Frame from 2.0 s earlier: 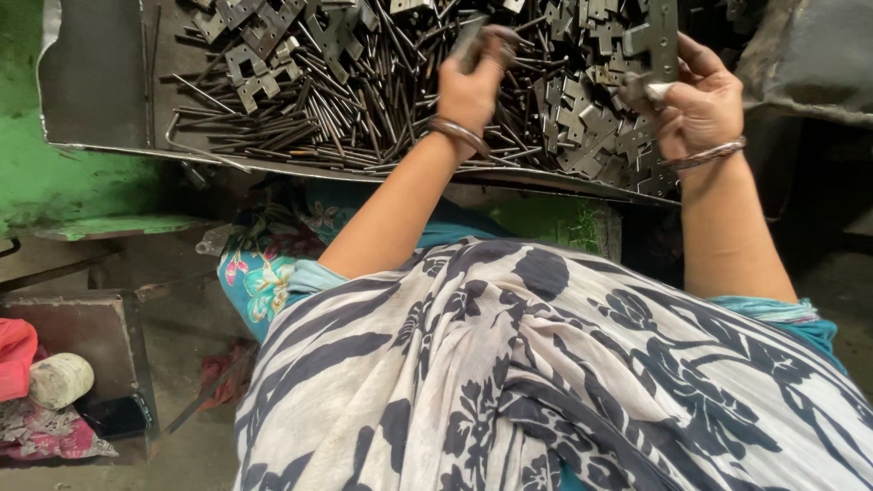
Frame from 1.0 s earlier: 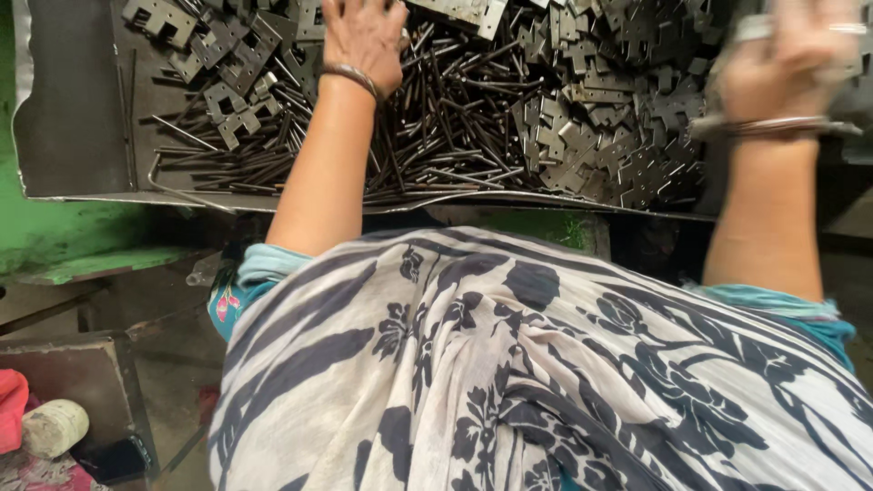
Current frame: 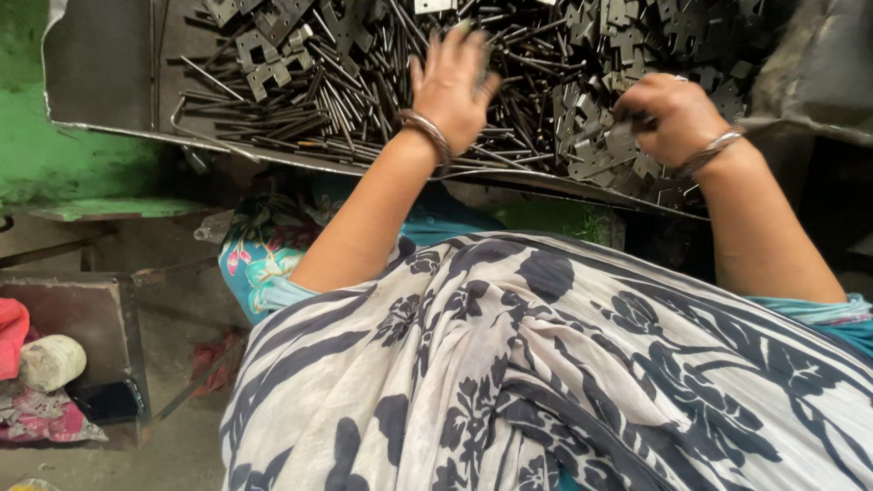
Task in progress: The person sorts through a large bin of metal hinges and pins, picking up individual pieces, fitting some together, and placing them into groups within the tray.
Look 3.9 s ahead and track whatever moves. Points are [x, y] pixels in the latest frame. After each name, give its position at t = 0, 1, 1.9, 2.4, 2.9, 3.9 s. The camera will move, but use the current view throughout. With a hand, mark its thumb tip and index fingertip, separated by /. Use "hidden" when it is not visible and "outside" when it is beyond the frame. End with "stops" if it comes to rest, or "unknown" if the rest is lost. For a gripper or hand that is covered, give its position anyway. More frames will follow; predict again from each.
steel hinge leaf: [478, 61] [451, 106] [469, 114] hidden hidden hidden
dark steel hinge leaf: [630, 125] hidden [572, 83] hidden hidden hidden
left hand: [490, 68]/[479, 38] [450, 117]/[433, 80] [436, 68]/[477, 57] [504, 120]/[485, 76] [429, 66]/[426, 61] [477, 128]/[482, 127]
right hand: [633, 135]/[619, 117] [515, 130]/[496, 113] [563, 128]/[576, 80] unknown

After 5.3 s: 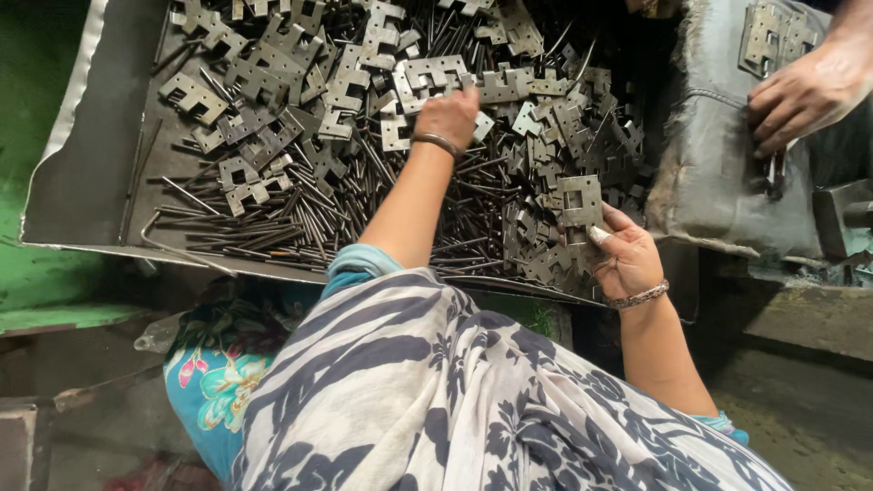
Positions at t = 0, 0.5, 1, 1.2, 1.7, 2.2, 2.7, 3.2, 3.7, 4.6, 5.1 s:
steel hinge: hidden [435, 242] [432, 222] [432, 222] [432, 222] [432, 222] [432, 222] hidden hidden hidden hidden
steel hinge leaf: hidden hidden [317, 209] [283, 203] [381, 209] [395, 234] [484, 195] hidden hidden hidden hidden
steel hinge leaf: hidden hidden hidden hidden [548, 243] [503, 238] [502, 222] hidden hidden hidden hidden
steel hinge leaf: hidden hidden hidden hidden hidden hidden hidden hidden [352, 194] [417, 213] [503, 204]
steel hinge leaf: hidden hidden hidden hidden hidden hidden hidden hidden [510, 234] [560, 195] [522, 199]
left hand: [461, 111]/[462, 100] [436, 233]/[408, 206] [318, 174]/[323, 170] [279, 172]/[292, 174] [385, 235]/[369, 221] [405, 213]/[423, 207] [461, 215]/[464, 202] [434, 220]/[439, 192] [350, 181]/[352, 186] [429, 191]/[435, 183] [466, 179]/[454, 158]
right hand: [593, 231]/[585, 198] [705, 210]/[727, 178] unknown

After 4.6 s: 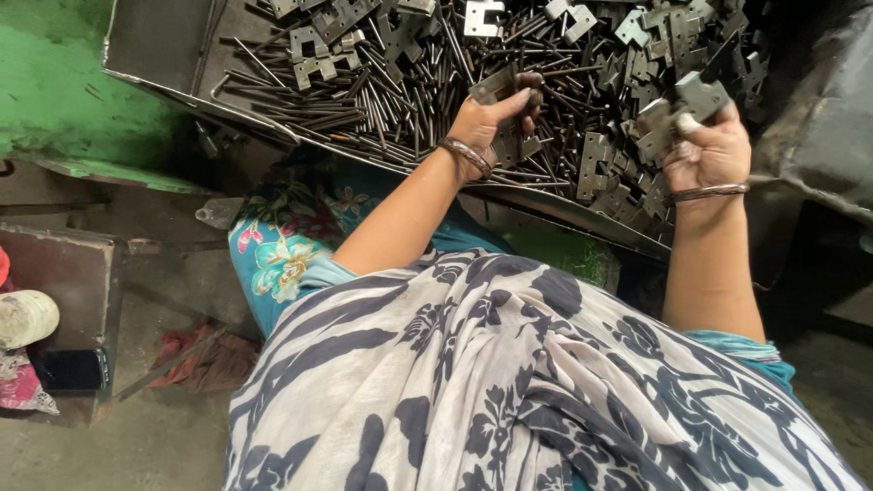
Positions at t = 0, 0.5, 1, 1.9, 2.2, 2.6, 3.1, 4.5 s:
bent-tip metal tongs: [252, 116] [252, 116] [252, 116] [252, 116] [252, 116] [252, 116] [252, 116] [218, 142]
steel hinge leaf: [505, 116] [611, 114] hidden hidden hidden hidden hidden hidden
steel hinge leaf: [682, 112] [636, 111] hidden hidden hidden hidden hidden hidden
shiny steel hinge leaf: hidden hidden hidden [546, 145] [545, 161] [547, 157] [515, 149] hidden
steel hinge leaf: hidden hidden hidden [628, 158] [692, 142] [664, 147] [550, 140] hidden
left hand: [524, 92]/[532, 82] [570, 81]/[557, 55] [521, 49]/[496, 33] [518, 147]/[531, 138] [524, 155]/[532, 152] [510, 167]/[531, 149] [514, 112]/[544, 108] [215, 143]/[199, 135]
right hand: [689, 112]/[709, 76] [638, 131]/[649, 83] outside [624, 168]/[625, 154] [750, 117]/[701, 105] [665, 151]/[662, 111] [561, 156]/[569, 108] [611, 69]/[602, 25]

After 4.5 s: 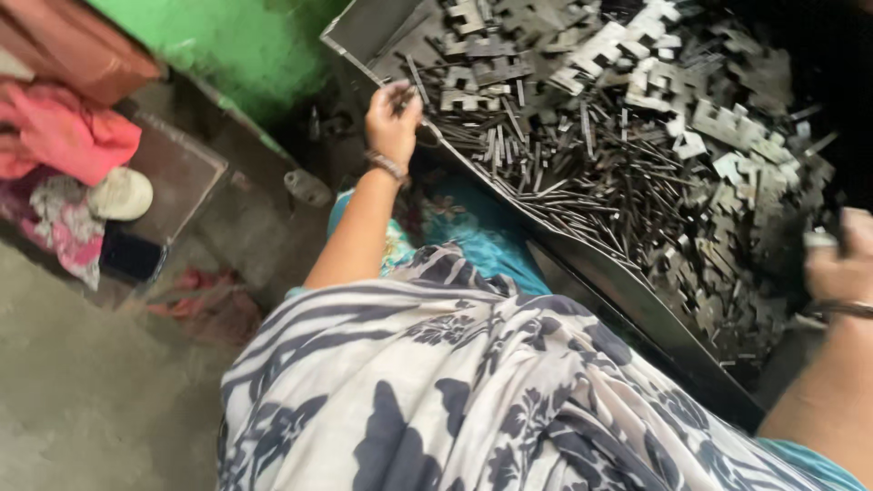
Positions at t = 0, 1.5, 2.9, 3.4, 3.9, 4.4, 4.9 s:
bent-tip metal tongs: [416, 95] [617, 4] [699, 207] [719, 204] outside [653, 26] [746, 189]
left hand: [416, 96]/[406, 82] [529, 49]/[540, 24] [511, 45]/[513, 37] [512, 46]/[515, 38] [504, 45]/[514, 37] [508, 59]/[519, 44] [506, 53]/[514, 32]
right hand: [778, 234]/[793, 196] [615, 63]/outside [693, 269]/[740, 209] [704, 259]/[756, 204] [577, 30]/outside [679, 82]/[704, 29] [739, 251]/[794, 200]

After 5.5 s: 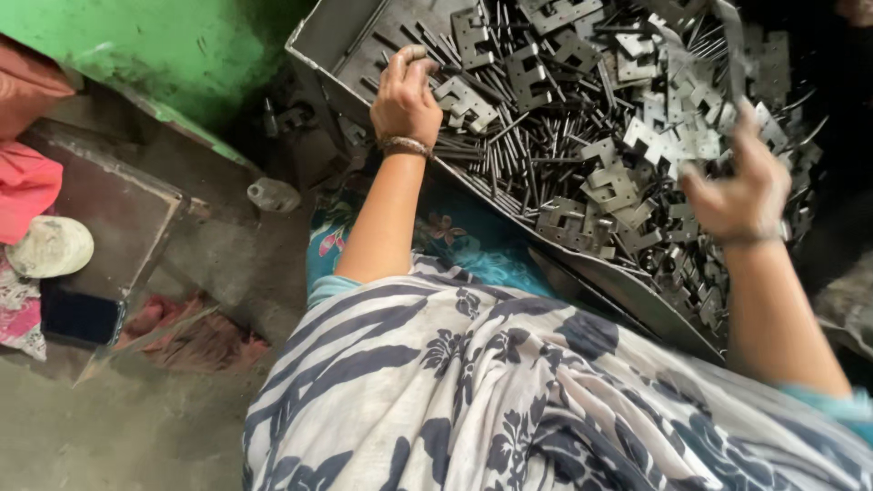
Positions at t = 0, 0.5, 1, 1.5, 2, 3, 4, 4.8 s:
bent-tip metal tongs: [709, 89] [512, 105] [638, 228] [547, 55] [519, 72] [648, 179] [758, 178] [732, 184]
left hand: [421, 81]/[431, 71] [424, 85]/[439, 69] [423, 84]/[427, 72] [414, 87]/[420, 71] [410, 84]/[419, 76] [559, 199]/[562, 145] [567, 210]/[569, 161] [560, 211]/[561, 159]
right hand: [663, 166]/[724, 106] [589, 149]/[571, 96] [658, 279]/[686, 222] [564, 121]/[600, 38] [563, 106]/[569, 70] [648, 253]/[683, 201] [724, 213]/[730, 216] [700, 215]/[714, 224]

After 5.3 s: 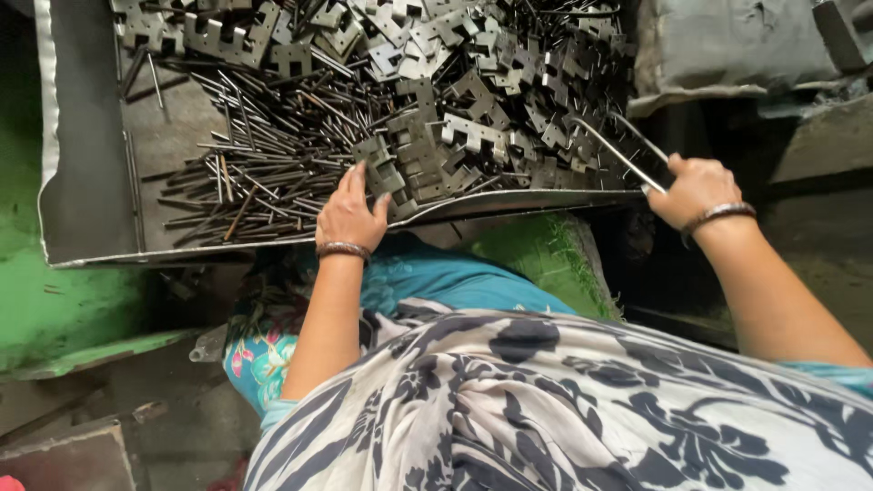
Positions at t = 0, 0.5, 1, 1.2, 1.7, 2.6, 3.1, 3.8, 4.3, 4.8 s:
bent-tip metal tongs: [630, 150] [572, 31] [579, 87] [427, 172] [314, 236] [338, 229] [338, 139] [249, 170] stops
steel hinge: [382, 175] [382, 175] [382, 175] [382, 175] [382, 175] [382, 175] [382, 175] [382, 175] [356, 180] [374, 173]
steel hinge leaf: hidden hidden hidden hidden hidden hidden hidden hidden [496, 149] [472, 165]
left hand: [387, 195]/[360, 159] [384, 193]/[358, 164] [393, 194]/[361, 159] [390, 194]/[351, 159] [389, 197]/[363, 160] [383, 196]/[358, 159] [391, 203]/[353, 159] [374, 189]/[327, 150] [373, 182]/[340, 164] [371, 159]/[363, 156]
right hand: [647, 192]/[669, 170] [573, 80]/[603, 45] [601, 163]/[623, 105] [485, 244]/[464, 174] [422, 317]/[388, 258] [437, 300]/[408, 239] [387, 193]/[385, 155] [511, 146]/[510, 101] [516, 177]/[479, 142] [495, 169]/[478, 141]

